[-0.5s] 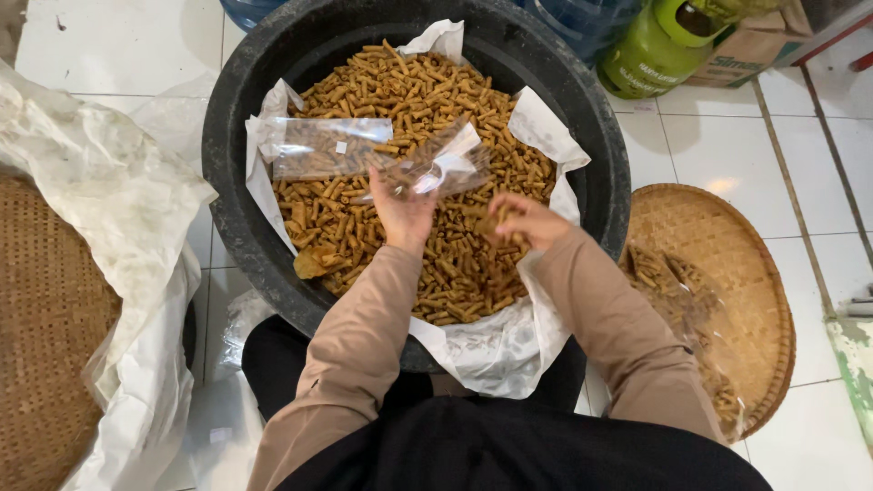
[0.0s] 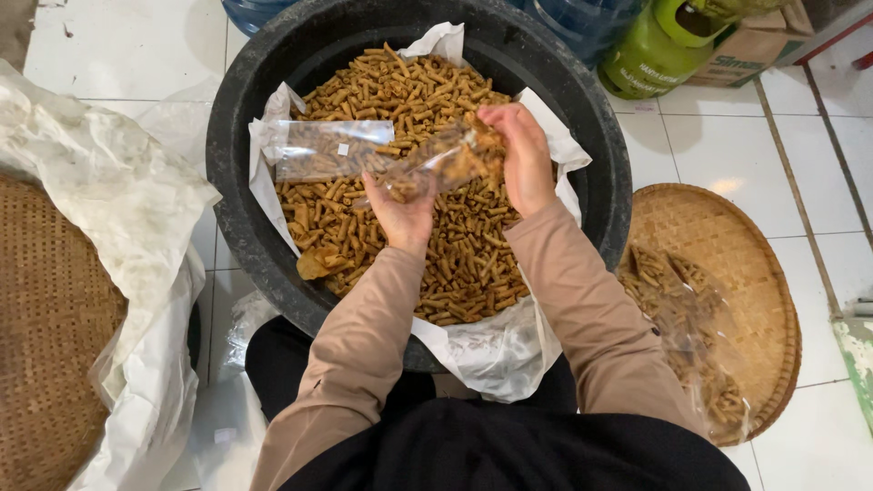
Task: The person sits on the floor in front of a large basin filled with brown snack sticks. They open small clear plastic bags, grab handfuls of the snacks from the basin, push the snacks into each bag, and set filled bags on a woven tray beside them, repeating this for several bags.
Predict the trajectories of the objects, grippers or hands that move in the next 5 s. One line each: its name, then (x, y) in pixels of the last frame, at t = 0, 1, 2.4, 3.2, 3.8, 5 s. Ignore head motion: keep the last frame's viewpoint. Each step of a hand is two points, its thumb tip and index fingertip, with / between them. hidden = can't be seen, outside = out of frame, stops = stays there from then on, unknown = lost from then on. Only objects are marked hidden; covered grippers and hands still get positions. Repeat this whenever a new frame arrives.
clear plastic bag: (436, 161) (430, 163) (431, 161) (464, 187) (491, 177) (449, 157)
left hand: (365, 177)/(387, 164) (360, 180)/(387, 165) (358, 182)/(390, 161) (427, 169)/(446, 163) (457, 161)/(474, 158) (427, 153)/(442, 140)
right hand: (511, 118)/(499, 123) (511, 181)/(510, 161) (495, 199)/(496, 194) (490, 240)/(473, 193) (536, 208)/(535, 202) (541, 171)/(540, 158)

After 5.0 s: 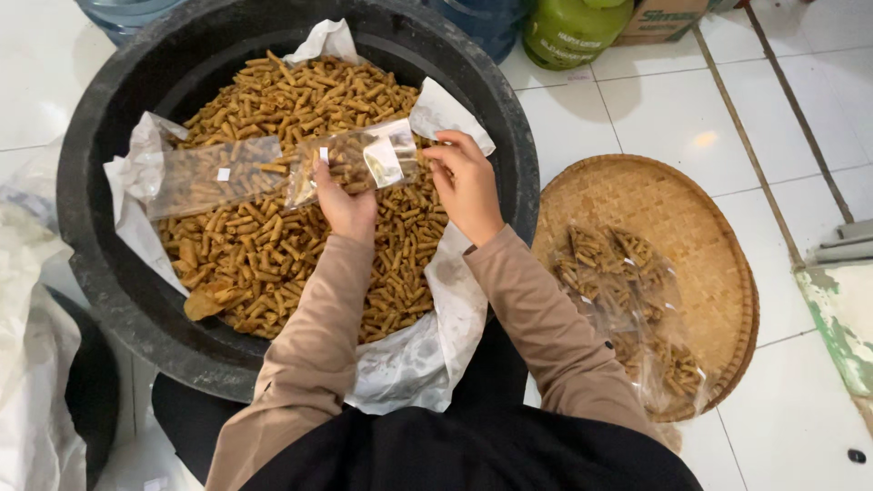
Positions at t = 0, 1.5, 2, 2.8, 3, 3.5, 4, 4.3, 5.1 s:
clear plastic bag: (213, 176) (300, 179) (285, 209) (274, 154) (221, 168) (267, 175) (287, 169) stops
handful of brown snack sticks: hidden hidden hidden hidden hidden hidden (352, 159) (296, 114) hidden
left hand: (325, 162)/(342, 145) (282, 170)/(266, 176) (367, 305)/(330, 232) (242, 161)/(239, 104) (134, 159)/(144, 142) (182, 185)/(231, 164) (190, 199)/(231, 192) (189, 208)/(230, 195) (183, 208)/(223, 186)
right hand: (428, 168)/(424, 155) (370, 208)/(364, 186) (346, 271)/(331, 245) (290, 211)/(246, 166) (316, 160)/(301, 134) (276, 161)/(285, 140) (341, 126)/(348, 131) (301, 73)/(299, 65) (311, 200)/(322, 177)

